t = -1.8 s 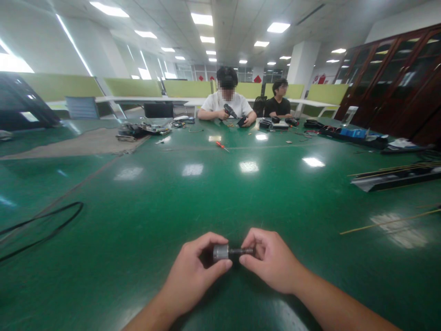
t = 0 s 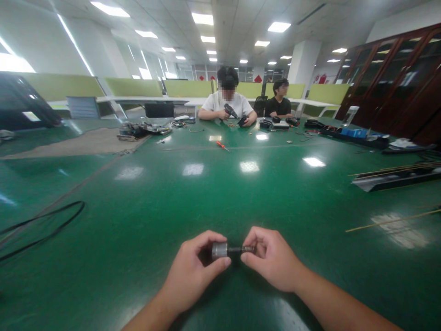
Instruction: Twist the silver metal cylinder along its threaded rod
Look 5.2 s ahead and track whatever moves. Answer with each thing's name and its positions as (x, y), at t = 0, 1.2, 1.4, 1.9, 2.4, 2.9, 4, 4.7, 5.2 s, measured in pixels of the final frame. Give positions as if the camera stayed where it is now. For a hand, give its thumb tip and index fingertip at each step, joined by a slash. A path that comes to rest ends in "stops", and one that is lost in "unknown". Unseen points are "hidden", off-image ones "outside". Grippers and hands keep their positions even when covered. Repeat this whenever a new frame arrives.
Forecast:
small dark coil spring: (249, 249) (249, 249) (249, 249) (250, 249) (250, 248) (251, 248) (253, 248) (256, 246) (260, 237)
right hand: (245, 258)/(248, 254) (245, 258)/(248, 254) (245, 258)/(248, 254) (245, 258)/(247, 255) (246, 257)/(248, 253) (245, 257)/(248, 253) (247, 256)/(249, 253) (247, 256)/(250, 251) (255, 241)/(260, 241)

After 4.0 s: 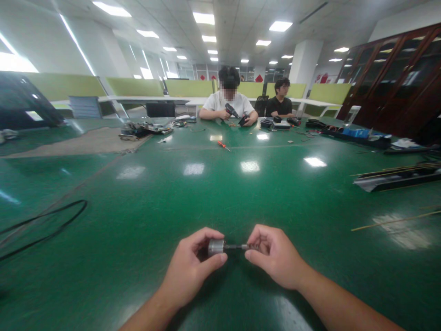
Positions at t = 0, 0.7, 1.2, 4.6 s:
small dark coil spring: (255, 247) (257, 246) (261, 237) hidden
right hand: (248, 255)/(251, 252) (249, 255)/(251, 250) (257, 240)/(262, 241) (231, 311)/(223, 290)

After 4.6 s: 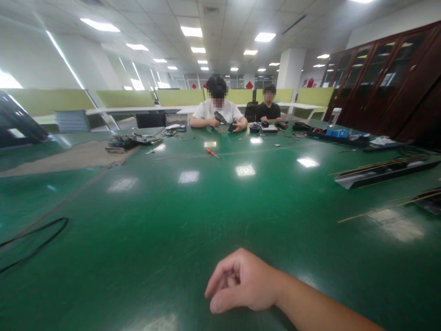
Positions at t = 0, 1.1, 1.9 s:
right hand: (206, 321)/(204, 301) (246, 220)/(233, 233) (236, 263)/(224, 242)

